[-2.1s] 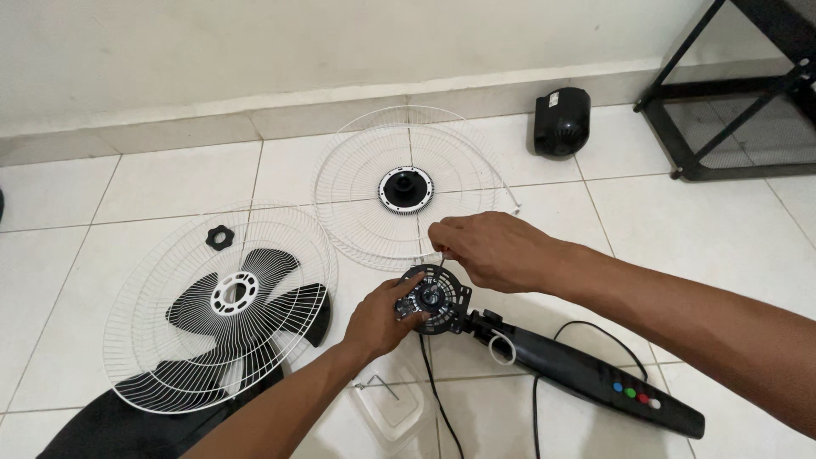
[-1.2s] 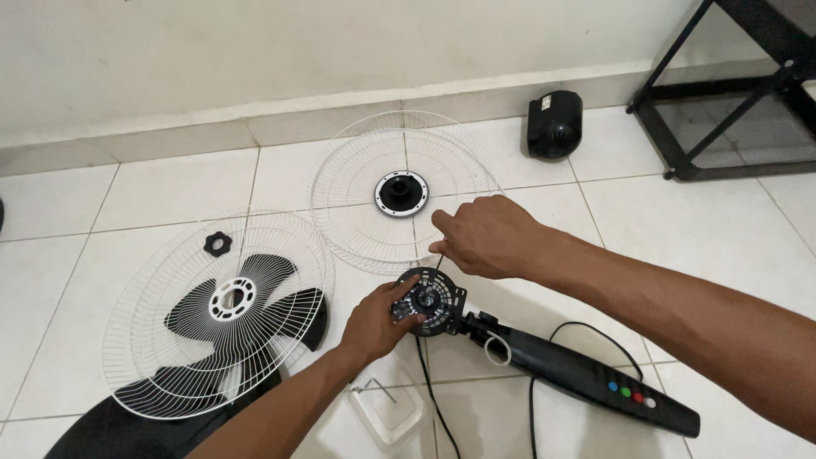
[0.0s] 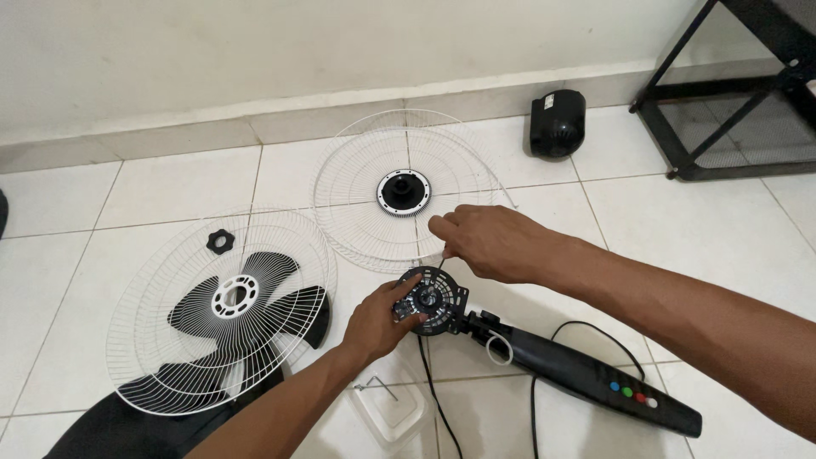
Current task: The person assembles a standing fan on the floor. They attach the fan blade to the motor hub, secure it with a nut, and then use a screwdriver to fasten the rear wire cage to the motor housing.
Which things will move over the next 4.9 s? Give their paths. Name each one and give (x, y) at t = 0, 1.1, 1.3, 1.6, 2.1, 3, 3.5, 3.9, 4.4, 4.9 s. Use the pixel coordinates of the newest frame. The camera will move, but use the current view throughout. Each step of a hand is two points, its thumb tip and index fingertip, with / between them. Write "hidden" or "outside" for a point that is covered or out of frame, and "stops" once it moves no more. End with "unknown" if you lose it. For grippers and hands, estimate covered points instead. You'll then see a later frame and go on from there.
right hand: (448, 253)/(451, 241) (438, 257)/(465, 240) (444, 260)/(460, 236) (441, 261)/(459, 240) (448, 262)/(461, 244) (451, 261)/(462, 242) (456, 257)/(472, 245) (450, 259)/(468, 246) (451, 264)/(471, 251) (452, 258)/(474, 249)

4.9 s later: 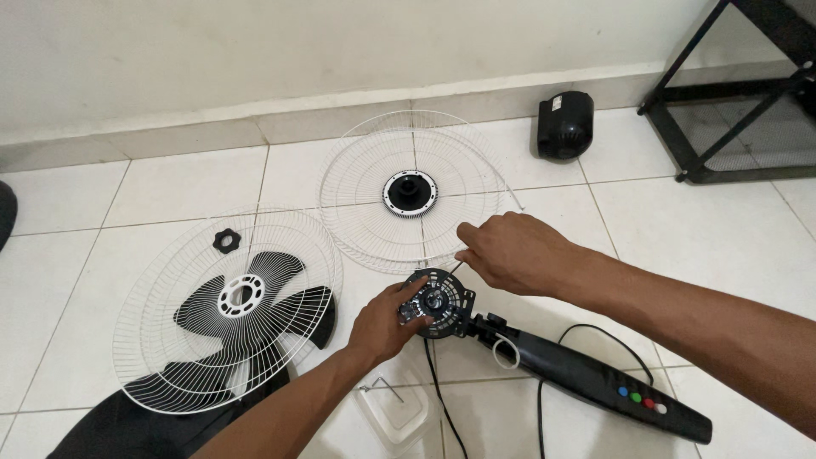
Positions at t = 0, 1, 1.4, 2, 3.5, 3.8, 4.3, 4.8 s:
orange-handled screwdriver: (464, 258) (457, 251) (458, 249) (454, 246) (458, 253) (456, 253) (453, 249) (474, 218)
right hand: (459, 258)/(481, 250) (449, 257)/(462, 238) (448, 253)/(467, 236) (445, 254)/(464, 233) (451, 262)/(471, 242) (451, 260)/(470, 242) (442, 256)/(474, 256) (483, 215)/(512, 230)

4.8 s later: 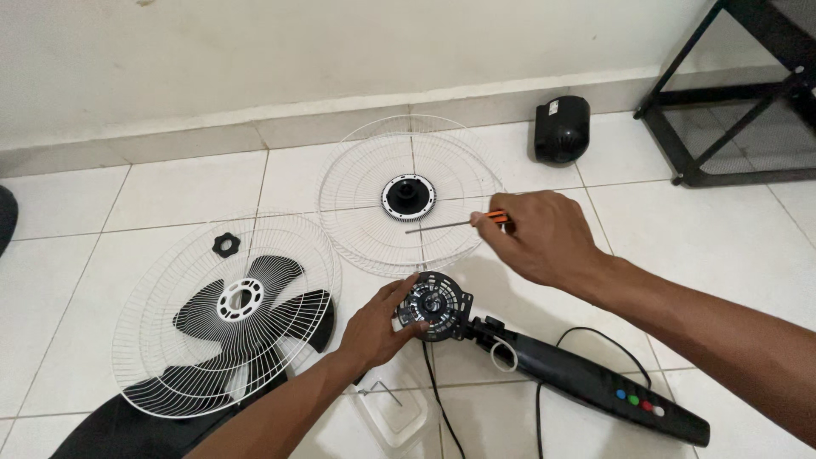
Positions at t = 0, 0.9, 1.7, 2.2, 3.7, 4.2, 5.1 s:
orange-handled screwdriver: (467, 223) (487, 227) (488, 307) (486, 304) (485, 304) (487, 301) (485, 286)
left hand: (427, 327)/(414, 272) (364, 343)/(344, 311) (454, 328)/(408, 302) (439, 324)/(417, 301) (420, 323)/(430, 326) (421, 325)/(428, 334) (422, 333)/(429, 336)
right hand: (476, 221)/(505, 235) (523, 246)/(517, 252) (488, 356)/(512, 322) (489, 350)/(507, 323) (486, 349)/(505, 323) (486, 346)/(505, 323) (484, 319)/(489, 315)

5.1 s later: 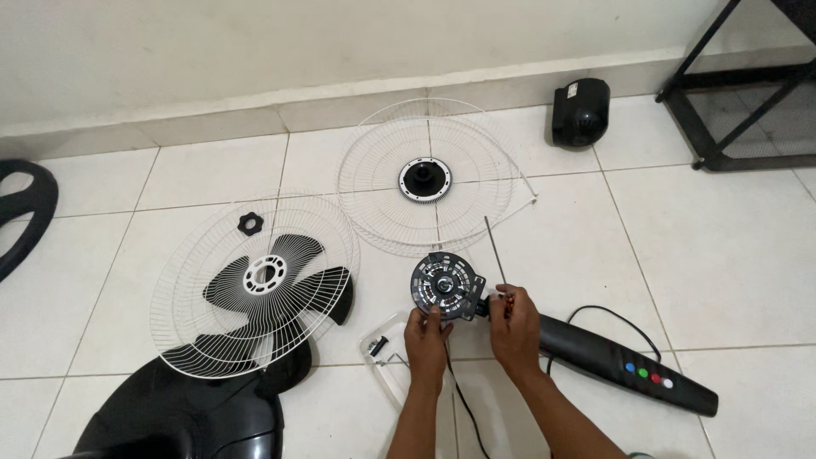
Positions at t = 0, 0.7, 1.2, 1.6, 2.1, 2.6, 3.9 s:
orange-handled screwdriver: (498, 264) (486, 236) (480, 248) (477, 251) (472, 252) (475, 255) (449, 258)
right hand: (496, 295)/(501, 292) (494, 240)/(507, 234) (492, 254)/(484, 242) (492, 257)/(481, 246) (485, 259)/(474, 247) (488, 261)/(476, 251) (448, 262)/(459, 249)

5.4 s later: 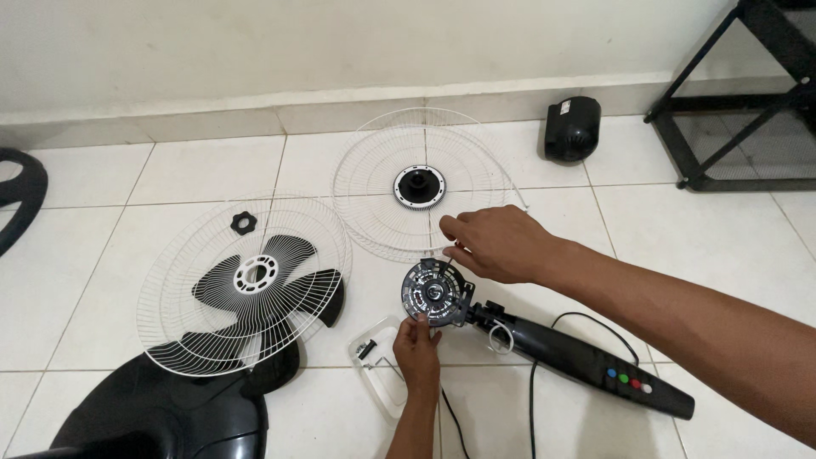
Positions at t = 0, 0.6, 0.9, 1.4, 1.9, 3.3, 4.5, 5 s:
right hand: (447, 253)/(458, 239) (451, 250)/(461, 235) (453, 249)/(464, 236) (452, 252)/(464, 238) (455, 251)/(467, 239) (460, 258)/(465, 248) (455, 251)/(446, 241) (463, 247)/(457, 232)

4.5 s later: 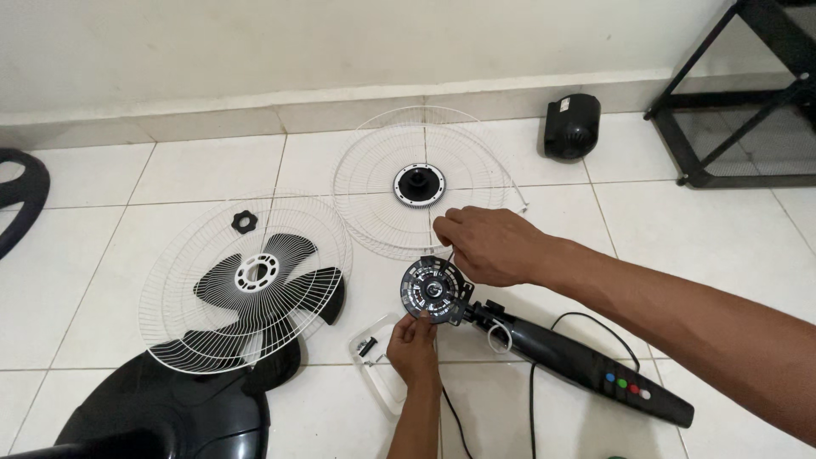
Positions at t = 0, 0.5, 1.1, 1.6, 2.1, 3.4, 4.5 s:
orange-handled screwdriver: (453, 252) (457, 251) (487, 206) (483, 214) (484, 231) (480, 243) (515, 224)
left hand: (424, 314)/(420, 315) (423, 313)/(419, 312) (419, 314)/(411, 311) (379, 351)/(379, 345) (369, 357)/(371, 354) (369, 354)/(366, 349) (429, 295)/(426, 267)
right hand: (454, 249)/(446, 239) (463, 245)/(457, 230) (510, 191)/(511, 194) (517, 225)/(506, 222) (516, 238)/(505, 240) (516, 247)/(504, 251) (561, 260)/(554, 255)

